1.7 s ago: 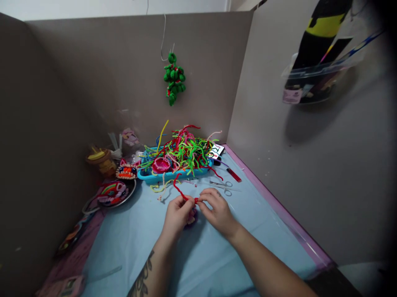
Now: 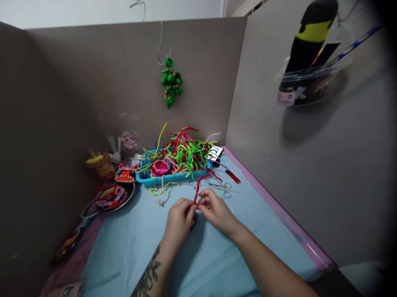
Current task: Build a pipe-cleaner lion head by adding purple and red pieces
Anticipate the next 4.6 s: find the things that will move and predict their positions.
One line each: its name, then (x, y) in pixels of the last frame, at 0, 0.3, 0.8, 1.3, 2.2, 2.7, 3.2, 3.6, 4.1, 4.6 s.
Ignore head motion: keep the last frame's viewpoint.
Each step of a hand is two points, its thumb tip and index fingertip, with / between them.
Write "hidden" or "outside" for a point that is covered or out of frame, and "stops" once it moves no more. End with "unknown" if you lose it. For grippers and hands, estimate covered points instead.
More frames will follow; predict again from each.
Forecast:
red pipe cleaner: (197, 191) (192, 195) (189, 195) (188, 197) (198, 191) (192, 200) (196, 204) stops
left hand: (197, 205)/(199, 208) (194, 202)/(196, 208) (195, 202)/(197, 209) (195, 202)/(194, 210) (197, 203)/(196, 204) (196, 203)/(192, 203) (194, 206)/(196, 205) (191, 204)/(191, 202) (196, 205)/(195, 204) (196, 203)/(194, 208)
right hand: (200, 206)/(199, 198) (197, 206)/(198, 191) (199, 201)/(201, 206) (199, 201)/(201, 206) (199, 203)/(203, 208) (206, 200)/(203, 201) (203, 202)/(198, 203) (200, 203)/(196, 204) (198, 204)/(198, 206) (198, 202)/(199, 206)

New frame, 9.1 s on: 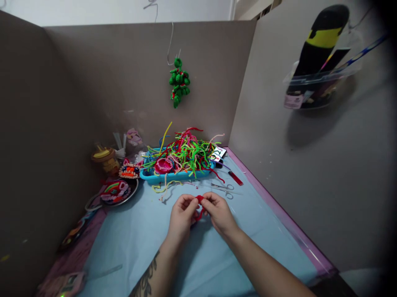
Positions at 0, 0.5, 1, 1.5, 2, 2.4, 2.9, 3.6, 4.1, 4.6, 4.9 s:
red pipe cleaner: (200, 200) (199, 204) (199, 201) (199, 208) (196, 208) (195, 203) (195, 200) (198, 205) (198, 204) (201, 204) (202, 203)
right hand: (200, 200)/(201, 203) (199, 204)/(201, 206) (197, 204)/(199, 206) (200, 208)/(201, 209) (198, 210)/(199, 212) (196, 205)/(197, 203) (196, 204)/(197, 207) (203, 206)/(200, 209) (201, 204)/(199, 205) stops

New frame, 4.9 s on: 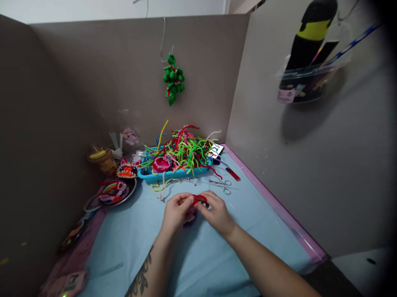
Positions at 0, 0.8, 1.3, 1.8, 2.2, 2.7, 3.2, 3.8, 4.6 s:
right hand: (196, 202)/(195, 201) (198, 203)/(196, 203) (198, 200)/(196, 202) (194, 202)/(196, 203) (192, 204)/(197, 206) (196, 200)/(199, 201) (195, 204)/(198, 204) (195, 202)/(198, 205) (196, 207)/(201, 210)

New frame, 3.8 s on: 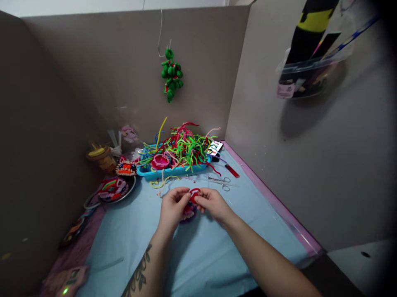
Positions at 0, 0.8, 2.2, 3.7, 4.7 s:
left hand: (191, 194)/(189, 191) (197, 199)/(194, 197) (188, 193)/(182, 193) (192, 197)/(193, 196) (192, 195)/(195, 196)

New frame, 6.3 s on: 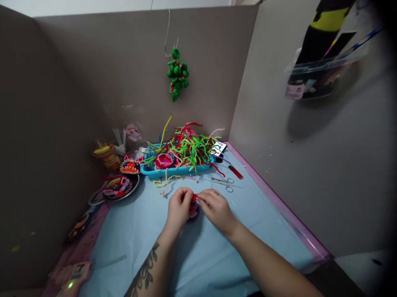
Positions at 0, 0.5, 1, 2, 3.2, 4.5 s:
right hand: (201, 199)/(194, 198) (198, 200)/(194, 201) (198, 200)/(195, 197) (199, 196)/(198, 199) (198, 198)/(197, 201) (197, 200)/(199, 205)

